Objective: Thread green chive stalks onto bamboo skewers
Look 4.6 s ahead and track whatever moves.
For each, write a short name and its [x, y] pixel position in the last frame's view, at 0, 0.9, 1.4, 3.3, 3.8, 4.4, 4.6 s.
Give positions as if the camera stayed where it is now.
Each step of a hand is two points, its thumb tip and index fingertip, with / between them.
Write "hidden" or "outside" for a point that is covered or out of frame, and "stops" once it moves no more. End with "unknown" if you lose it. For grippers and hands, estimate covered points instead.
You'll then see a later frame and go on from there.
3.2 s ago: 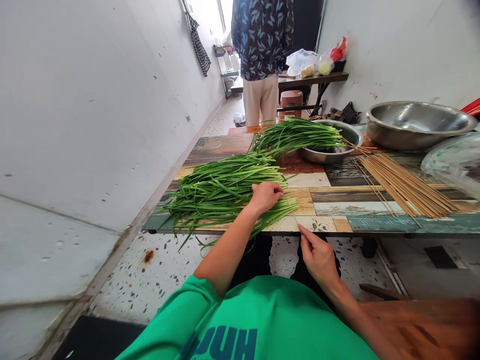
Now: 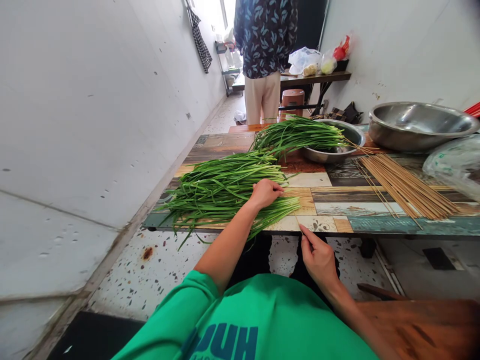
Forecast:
small bunch of green chive stalks: [271, 213] [272, 213] hidden [272, 213] [271, 212] [262, 208] [263, 209]

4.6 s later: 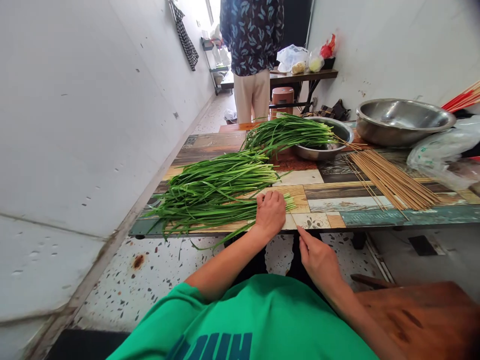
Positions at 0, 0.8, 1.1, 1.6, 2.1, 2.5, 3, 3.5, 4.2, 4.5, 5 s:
small bunch of green chive stalks: [257, 209] [262, 209] [259, 212] [260, 213] [264, 214] [266, 213] [266, 213] [266, 213] [263, 211] stops
left hand: [284, 202]/[283, 200] [274, 194]/[276, 196] [249, 186]/[250, 187] [254, 185]/[254, 187] [272, 190]/[274, 191] [275, 189]/[277, 189] [276, 188]/[278, 189] [277, 190]/[281, 190] [256, 182]/[257, 182] [254, 183]/[253, 183] [252, 184]/[252, 187]
right hand: [302, 240]/[296, 228] [297, 230]/[292, 219] [297, 233]/[291, 220] [297, 233]/[291, 220] [300, 234]/[293, 222] stops

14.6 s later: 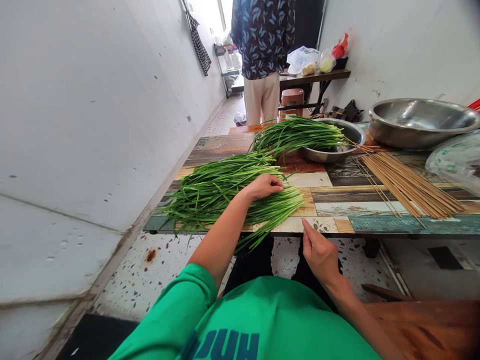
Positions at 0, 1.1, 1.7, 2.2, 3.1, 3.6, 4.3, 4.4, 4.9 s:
left hand: [283, 189]/[283, 191] [277, 190]/[277, 189] [280, 187]/[287, 186] [282, 188]/[287, 187] [285, 192]/[287, 195] [276, 184]/[274, 187] [274, 182]/[273, 186] stops

